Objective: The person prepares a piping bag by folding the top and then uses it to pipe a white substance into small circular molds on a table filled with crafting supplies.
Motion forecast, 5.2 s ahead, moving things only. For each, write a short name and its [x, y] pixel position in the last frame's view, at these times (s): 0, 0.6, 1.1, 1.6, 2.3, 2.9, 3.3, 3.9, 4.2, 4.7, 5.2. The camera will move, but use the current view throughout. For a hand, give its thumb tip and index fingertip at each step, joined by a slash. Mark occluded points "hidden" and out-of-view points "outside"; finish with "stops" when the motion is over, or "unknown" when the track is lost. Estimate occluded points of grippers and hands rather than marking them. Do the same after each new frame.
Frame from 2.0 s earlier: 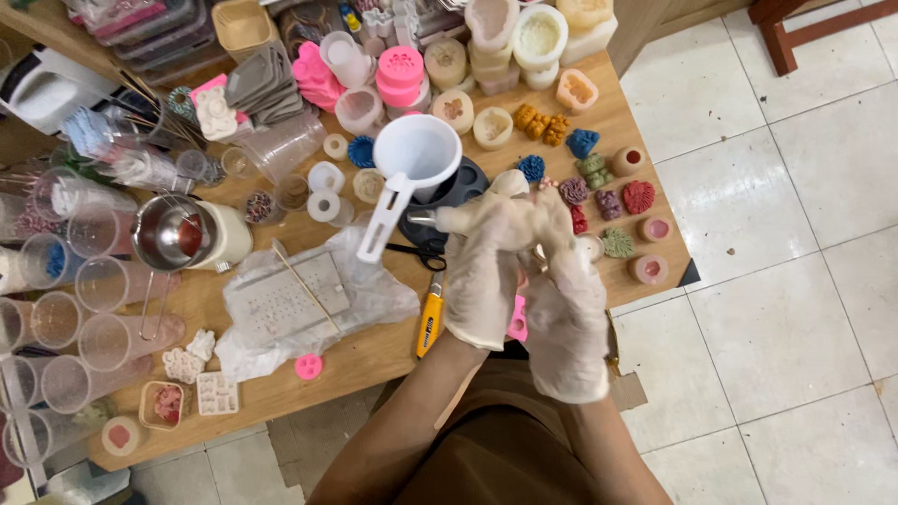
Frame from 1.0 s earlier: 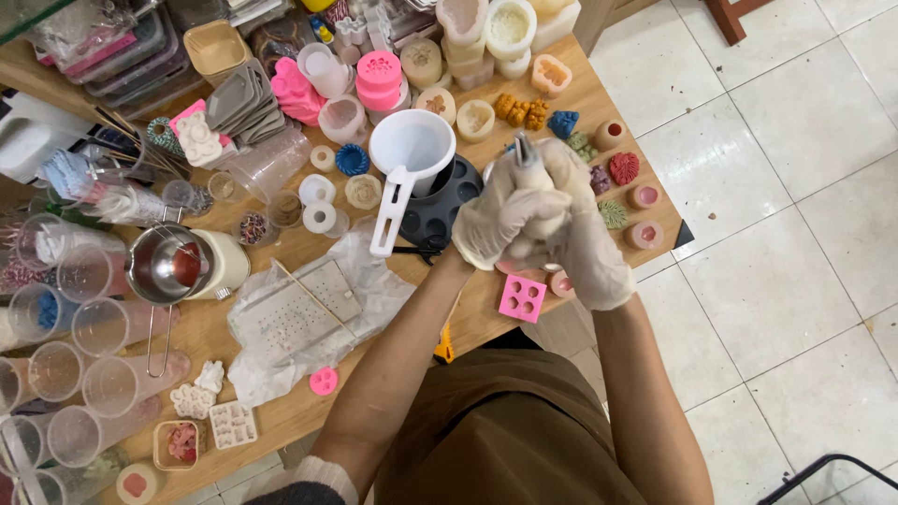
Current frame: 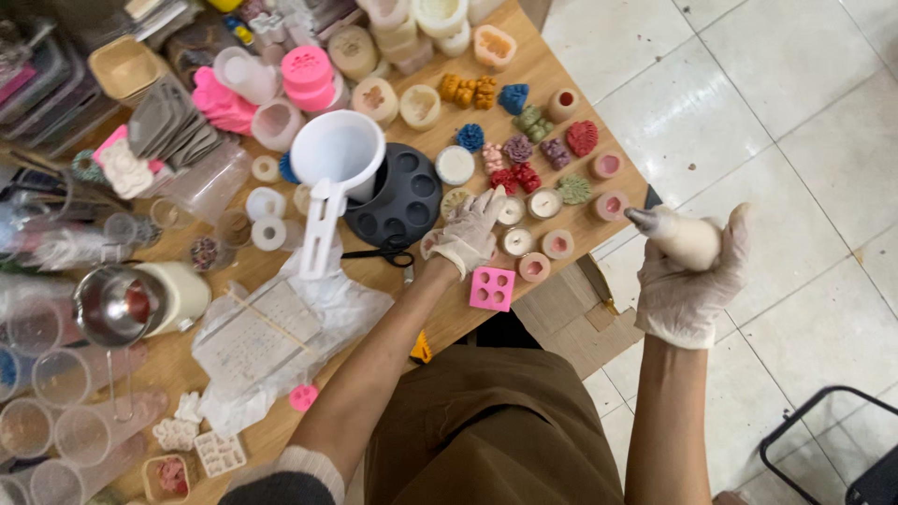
white piping bag with metal tip: [683, 237] [674, 239] [564, 182] [364, 240] [328, 255] [290, 296] [286, 303] [270, 313] [257, 322] stops
small round glass candle: [508, 210] [506, 208] [445, 254] [321, 350] [289, 338] [294, 335] [299, 331] stops
left hand: [492, 238]/[500, 190] [506, 231]/[505, 185] [465, 292]/[437, 231] [364, 387]/[305, 315] [331, 377]/[276, 307] [330, 369]/[281, 301] [331, 362]/[287, 299] [336, 364]/[290, 294] [336, 361]/[287, 289] [333, 362]/[285, 288] [326, 359]/[280, 294]
right hand: [753, 215]/[703, 230] [732, 209]/[694, 221] [599, 102]/[575, 124] [319, 168]/[311, 174] [280, 181]/[286, 200] [213, 239]/[253, 238] [221, 230]/[257, 264] [203, 241]/[235, 271] [176, 271]/[205, 276] [174, 259]/[217, 275] [192, 290]/[199, 269]

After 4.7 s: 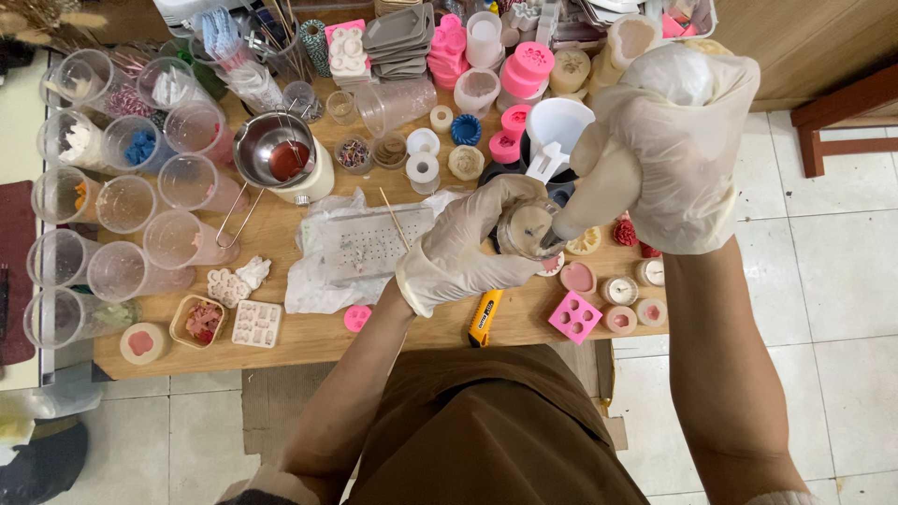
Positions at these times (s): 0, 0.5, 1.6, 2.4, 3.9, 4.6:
right hand: [603, 108]/[604, 139] [580, 140]/[599, 127] [623, 58]/[624, 112] [596, 119]/[597, 120] [600, 87]/[616, 119] [589, 100]/[601, 133]

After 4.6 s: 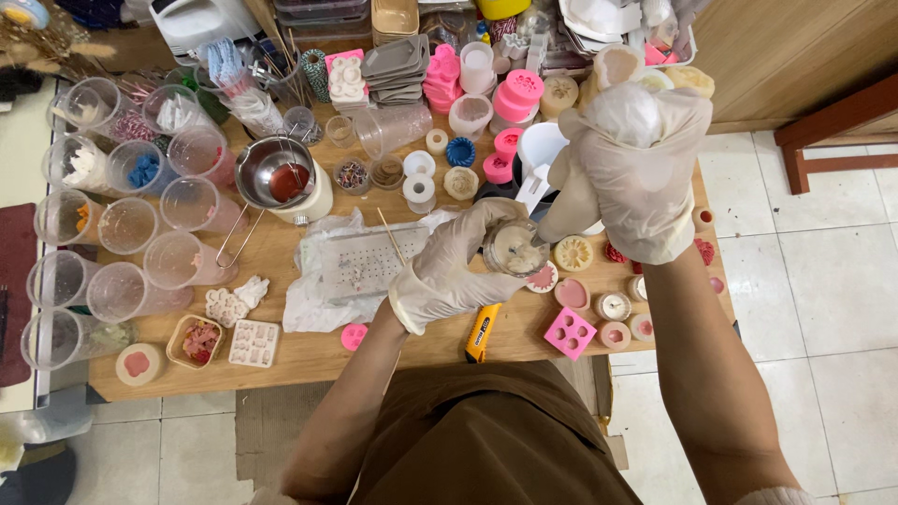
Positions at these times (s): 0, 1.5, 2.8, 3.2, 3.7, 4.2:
white piping bag with metal tip: [574, 201] [568, 196] [550, 200] [549, 203] [615, 170] [567, 204]
right hand: [567, 121]/[579, 151] [564, 110]/[581, 150] [544, 110]/[563, 151] [546, 115]/[568, 148] [651, 80]/[639, 112] [582, 106]/[597, 134]

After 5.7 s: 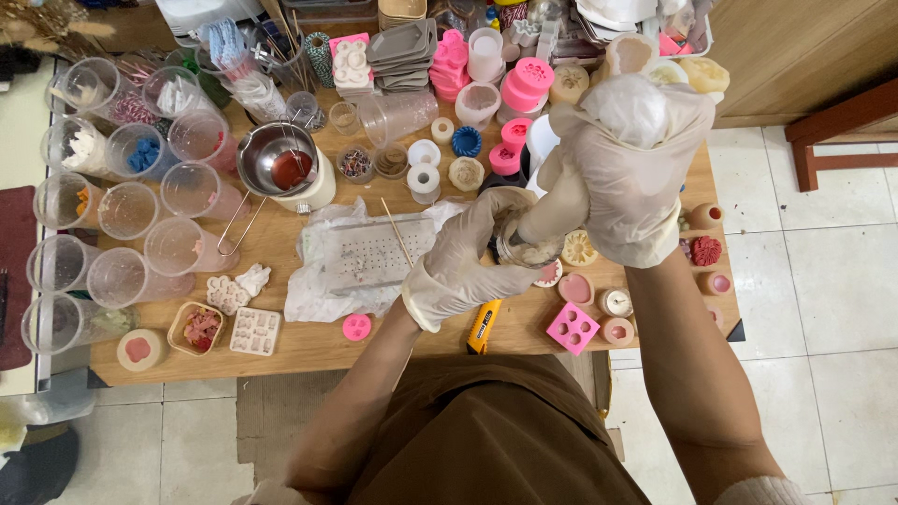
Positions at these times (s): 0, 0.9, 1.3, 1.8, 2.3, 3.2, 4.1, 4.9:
white piping bag with metal tip: [558, 208] [587, 202] [560, 217] [560, 215] [560, 212] [581, 208] [637, 177] [805, 329]
small round glass candle: [529, 238] [526, 238] [526, 239] [525, 239] [525, 241] [527, 238] [526, 239] [582, 268]
left hand: [542, 274]/[526, 200] [536, 275]/[528, 200] [546, 278]/[531, 207] [540, 277]/[525, 205] [541, 279]/[523, 203] [542, 274]/[529, 203] [533, 279]/[527, 205] [577, 300]/[588, 241]
right hand: [550, 113]/[574, 146] [601, 89]/[628, 109] [547, 124]/[568, 157] [566, 139]/[569, 155] [550, 117]/[567, 152] [591, 129]/[597, 135] [682, 64]/[672, 103] [826, 278]/[824, 308]

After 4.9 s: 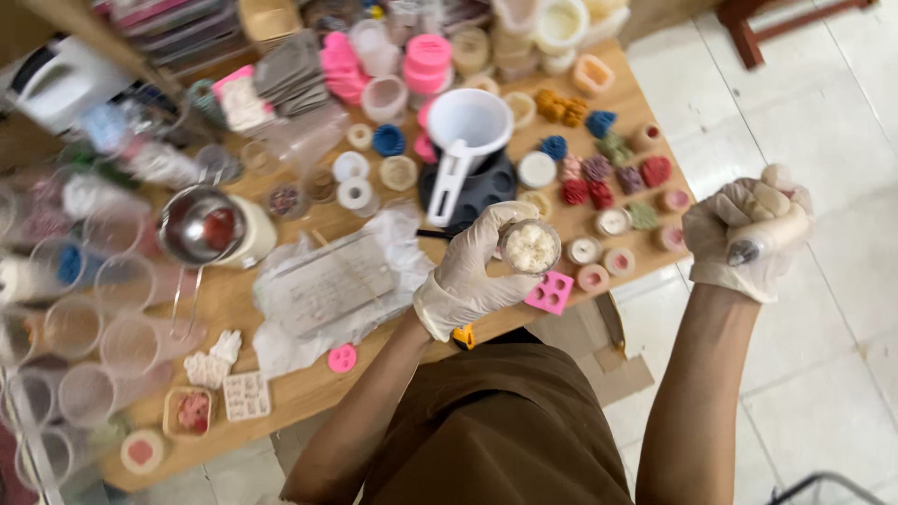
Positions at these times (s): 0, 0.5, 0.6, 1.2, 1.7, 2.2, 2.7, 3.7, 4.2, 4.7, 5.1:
white piping bag with metal tip: [769, 234] [862, 363] [869, 361] [804, 262] [663, 168] [343, 221] [339, 214] [343, 224] [325, 259] [349, 238] [360, 266]
small round glass candle: [530, 247] [573, 228] [573, 220] [570, 222] [569, 227] stops
left hand: [534, 281]/[528, 218] [581, 247]/[573, 212] [580, 239]/[573, 202] [573, 240]/[567, 204] [729, 188]/[690, 157] [306, 257]/[324, 189] [293, 216]/[335, 166] [294, 200]/[326, 193] [323, 271]/[322, 268] [318, 203]/[336, 193] [375, 261]/[369, 270]
right hand: [776, 178]/[781, 209] [876, 316]/[887, 351] [890, 315]/[897, 350] [855, 214]/[846, 226] [773, 153]/[690, 151] [404, 285]/[417, 297] [396, 230]/[409, 250] [383, 217]/[398, 240] [389, 257]/[382, 268] [398, 250]/[415, 253] [391, 253]/[408, 286]

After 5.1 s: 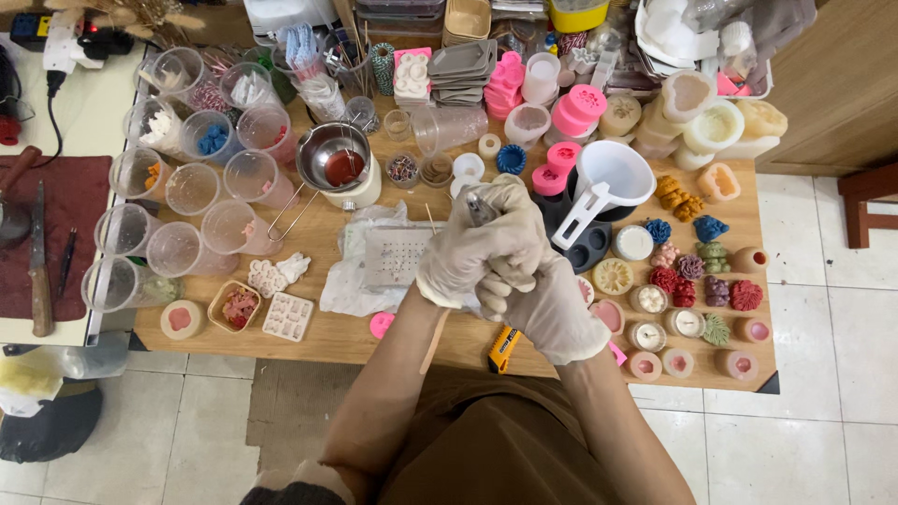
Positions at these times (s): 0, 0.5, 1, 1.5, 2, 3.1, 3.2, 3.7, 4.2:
white piping bag with metal tip: [498, 231] [505, 212] [526, 223] [557, 279] [639, 262] [893, 435] outside [883, 440] [892, 399]
small round glass candle: [647, 335] [647, 335] [647, 335] [647, 335] [647, 335] [647, 335] [647, 335] [633, 333] [714, 362]
left hand: [534, 226]/[517, 234] [497, 171]/[502, 184] [530, 230]/[542, 213] [570, 280]/[596, 257] [621, 224]/[652, 239] [616, 349]/[620, 318] [608, 348]/[621, 319] [611, 345]/[634, 315] [697, 389]/[700, 331]
right hand: [517, 236]/[520, 269] [548, 220]/[517, 218] [573, 194]/[539, 186] [586, 251]/[594, 210] [679, 261]/[612, 274] outside outside outside [892, 363]/outside

